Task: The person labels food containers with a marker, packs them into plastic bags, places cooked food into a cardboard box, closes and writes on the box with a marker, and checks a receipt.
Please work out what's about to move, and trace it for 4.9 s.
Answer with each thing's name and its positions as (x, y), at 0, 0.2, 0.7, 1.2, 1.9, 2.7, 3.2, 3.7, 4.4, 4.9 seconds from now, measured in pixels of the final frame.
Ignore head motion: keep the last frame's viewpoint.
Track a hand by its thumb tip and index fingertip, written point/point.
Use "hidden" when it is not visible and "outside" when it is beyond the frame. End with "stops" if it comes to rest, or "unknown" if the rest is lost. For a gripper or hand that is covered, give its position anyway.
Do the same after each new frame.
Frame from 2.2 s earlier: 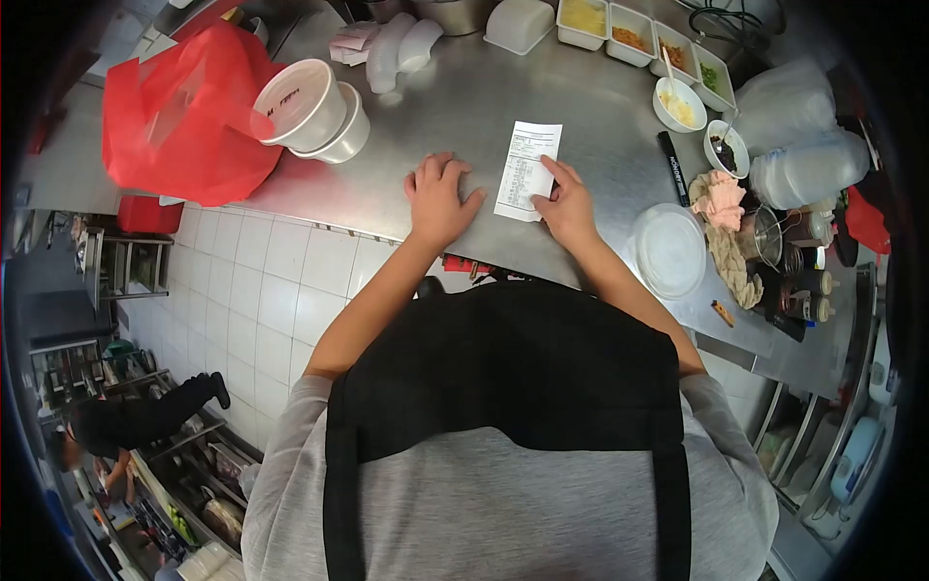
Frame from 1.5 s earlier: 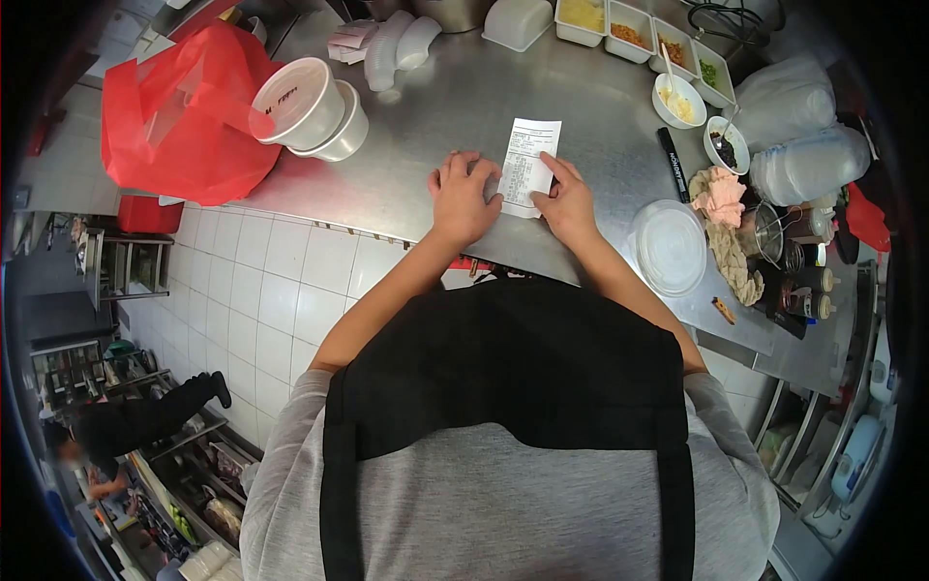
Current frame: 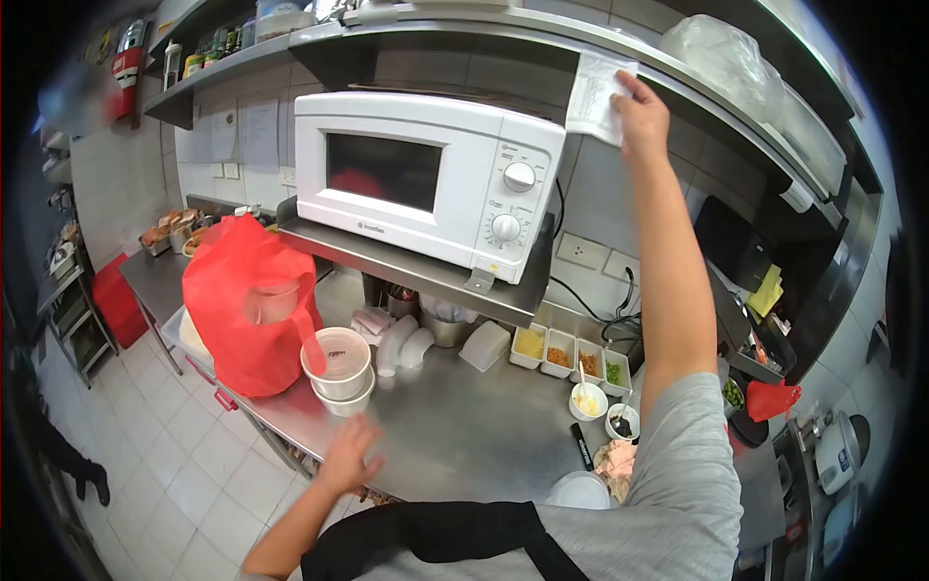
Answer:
red bag with handles: (250, 308) (250, 308) (237, 318) (248, 341) (261, 360) stops
white lidded paper tub: (271, 302) (271, 302) (271, 302) (268, 296) (246, 264) (454, 422) (454, 422) (450, 421) (445, 421) (443, 422)
black marker: (582, 446) (582, 446) hidden hidden hidden (576, 435) (525, 453) (476, 405) (460, 408) (462, 411)
left hand: (382, 458)/(381, 434) (301, 319)/(293, 284) (164, 294)/(146, 263) (203, 360)/(191, 341) (172, 274)/(191, 250) (430, 385)/(430, 367) (515, 487)/(512, 467) (454, 476)/(444, 462) (442, 477)/(431, 467) (443, 477)/(432, 466)
right hand: (610, 93)/(615, 69) (611, 85)/(619, 67) (261, 269)/(243, 271) (224, 260)/(231, 254) (249, 248)/(258, 233) (582, 453)/(596, 446) (539, 440)/(538, 435) (517, 376)/(489, 394) (451, 396)/(458, 406) (455, 397)/(460, 406)

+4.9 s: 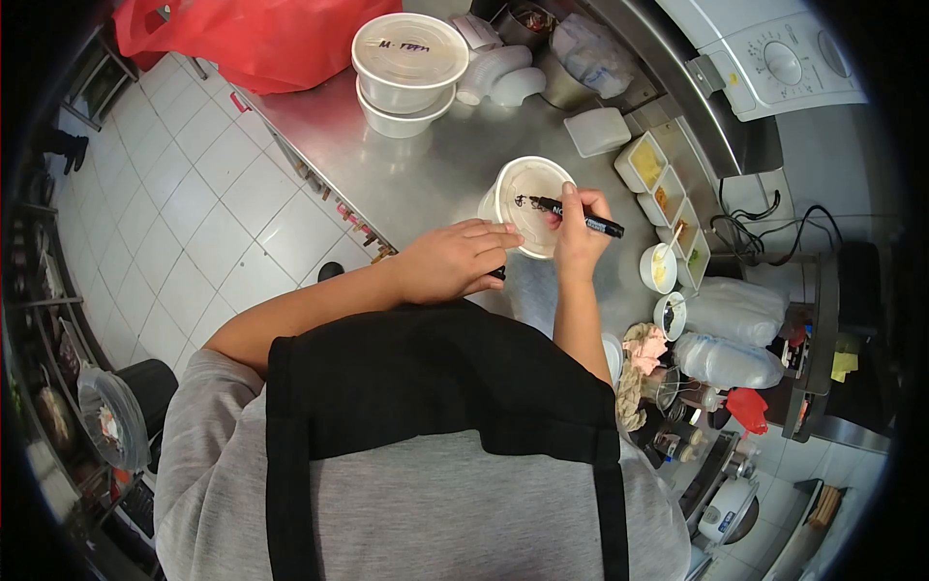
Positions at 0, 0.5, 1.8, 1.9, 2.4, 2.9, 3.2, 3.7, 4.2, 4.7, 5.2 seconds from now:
red bag with handles: (254, 38) (254, 38) (254, 38) (254, 38) (254, 38) outside outside outside stops
white lidded paper tub: (528, 205) (530, 205) (565, 192) stops
black marker: (578, 216) (576, 215) (534, 268) (542, 263) (568, 244) (552, 168) (401, 59) (406, 53) (428, 143) (469, 185) (466, 169)
black marker cap: (496, 272) (498, 272) (307, 93) hidden hidden hidden hidden (262, 35) hidden hidden hidden
left hand: (497, 287)/(489, 264) (499, 288)/(489, 266) (329, 74)/(327, 89) (335, 52)/(332, 70) (377, 20)/(363, 30) (246, 19)/(240, 1) (248, 38)/(250, 18) (276, 53)/outside (346, 136)/(367, 102) unknown
right hand: (567, 184)/(566, 200) (569, 185)/(569, 202) (521, 252)/(528, 246) (534, 247)/(540, 242) (556, 233)/(565, 221) (504, 126)/(520, 105) (282, 8)/outside outside/(363, 2) (392, 108)/(395, 120) (438, 168)/(452, 160) (396, 180)/(422, 164)

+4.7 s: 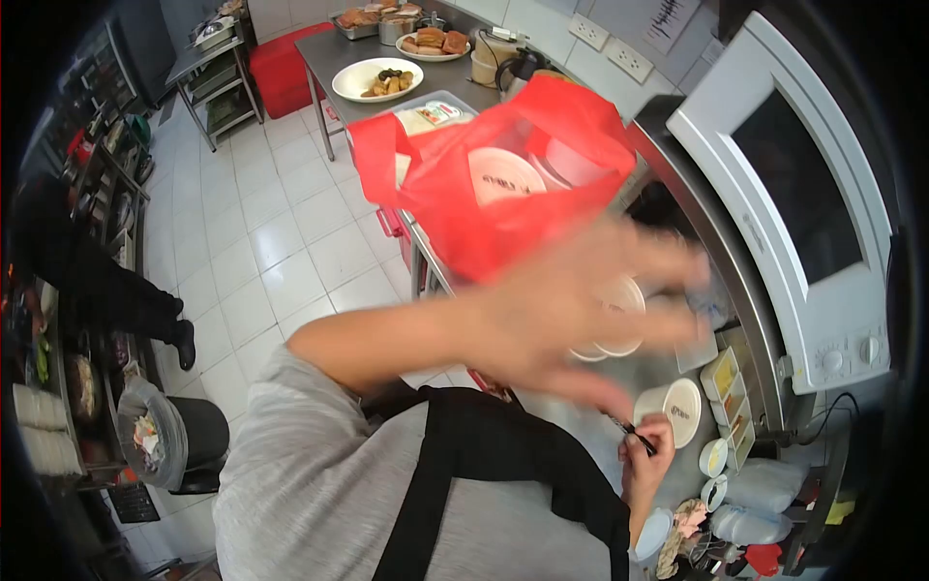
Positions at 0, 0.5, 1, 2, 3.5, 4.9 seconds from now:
black marker: (633, 434) (620, 402) (610, 378) stops
white plate of rice and food: (377, 80) (377, 80) (381, 79) (285, 229) outside outside
left hand: (626, 402)/(692, 331) (338, 104)/(345, 113) (350, 93)/(361, 98) (235, 260)/(251, 244) outside (488, 542)/(475, 542)
right hand: (631, 437)/(642, 436) (560, 394)/(584, 387) (545, 390)/(566, 387) (497, 494)/(519, 491) outside outside

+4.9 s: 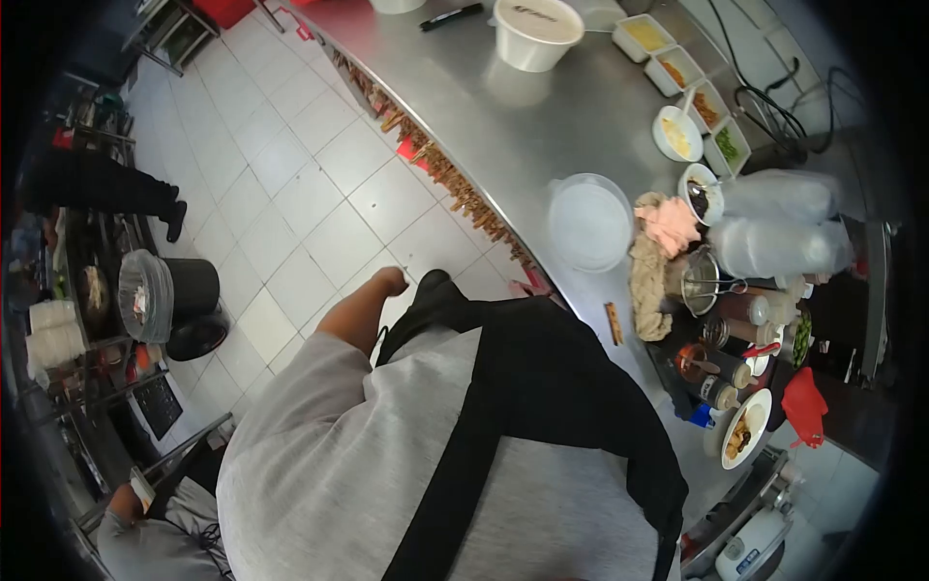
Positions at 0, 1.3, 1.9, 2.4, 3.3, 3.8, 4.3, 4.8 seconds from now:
wooden clothespin: hidden hidden (430, 201) (658, 425) (764, 570) (773, 552) (739, 455) hidden
left hand: (408, 286)/(395, 288) (426, 173)/(426, 177) (434, 201)/(440, 181) (421, 206)/(459, 173) (505, 144)/(500, 103) (475, 240)/(460, 211) (481, 305)/(472, 287) (459, 314)/(451, 296)
right hand: (676, 499)/(671, 493) (539, 383)/(542, 386) (432, 222)/(428, 175) (709, 458)/(748, 453) outside (764, 565)/(768, 567) (737, 455)/(741, 459) (723, 454)/(727, 453)

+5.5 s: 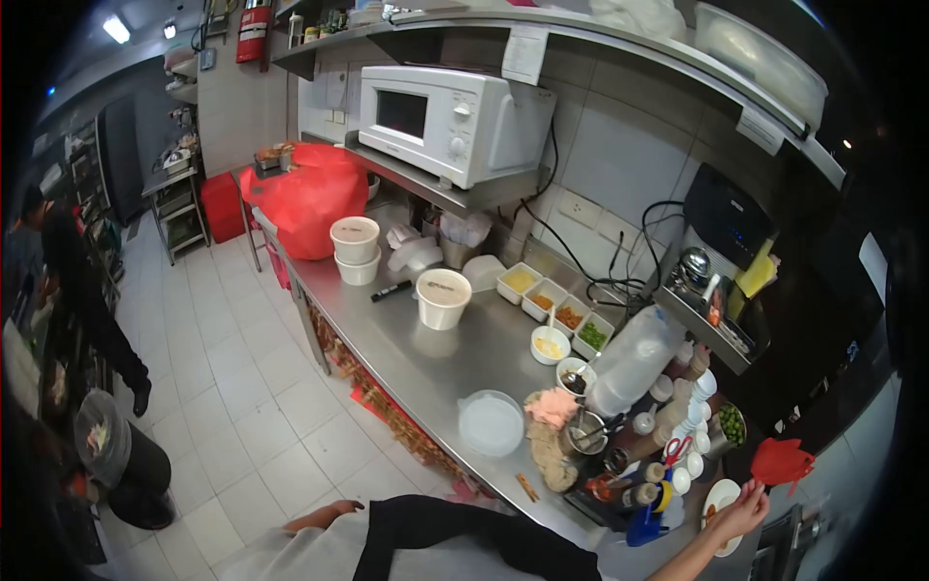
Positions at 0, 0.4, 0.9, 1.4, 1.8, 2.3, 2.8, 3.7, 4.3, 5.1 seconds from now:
white lidded paper tub: hidden hidden hidden hidden hidden hidden (283, 183) (299, 181) (346, 252) (383, 287)
black marker: (390, 290) (390, 290) (390, 290) (390, 290) (389, 290) (417, 318) (300, 199) (335, 186) (415, 259) (426, 333)
left hand: (366, 515)/(365, 506) (272, 500)/(270, 496) (285, 450)/(288, 447) (289, 286)/(292, 289) (356, 221)/(360, 225) (339, 193)/(340, 182) (297, 213)/(294, 214) (295, 167)/(294, 167) (339, 230)/(340, 229) (350, 295)/(354, 294)
right hand: (759, 488)/(758, 490) (637, 402)/(645, 405) (519, 294)/(522, 293) (460, 291)/(476, 282) (381, 284)/(377, 275) (389, 293)/(396, 286) (297, 189)/(291, 184) (308, 178)/(323, 183) (376, 241)/(381, 247) (391, 307)/(405, 313)

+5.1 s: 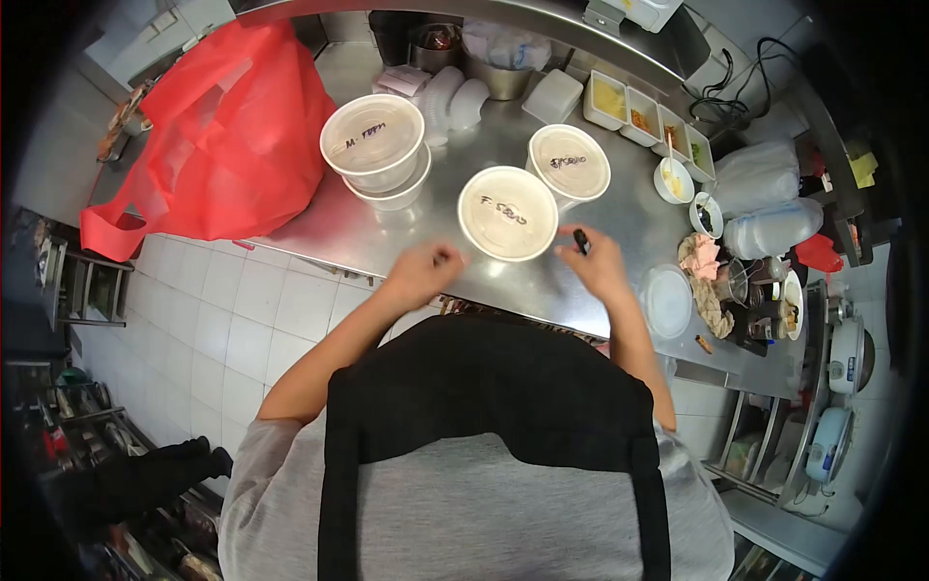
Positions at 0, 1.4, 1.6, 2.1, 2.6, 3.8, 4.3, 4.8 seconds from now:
white lidded paper tub: (507, 214) (510, 239) (508, 239) (509, 240) (509, 239) (592, 126) stops
black marker: (582, 241) (550, 243) (547, 240) (551, 243) (560, 240) (681, 180) (514, 220) (449, 151)
black marker cap: hidden (490, 309) (490, 309) (490, 311) (490, 310) hidden (438, 227) (364, 171)
left hand: (463, 259)/(457, 247) (495, 328)/(484, 309) (494, 328)/(484, 310) (495, 329)/(482, 312) (494, 325)/(487, 309) (539, 117)/(529, 117) (443, 260)/(470, 157) (226, 181)/(244, 160)
right hand: (556, 250)/(565, 241) (517, 229)/(531, 240) (513, 229)/(526, 238) (520, 227)/(531, 239) (537, 220)/(543, 228) (668, 152)/(672, 147) (450, 252)/(465, 212) (376, 181)/(393, 131)

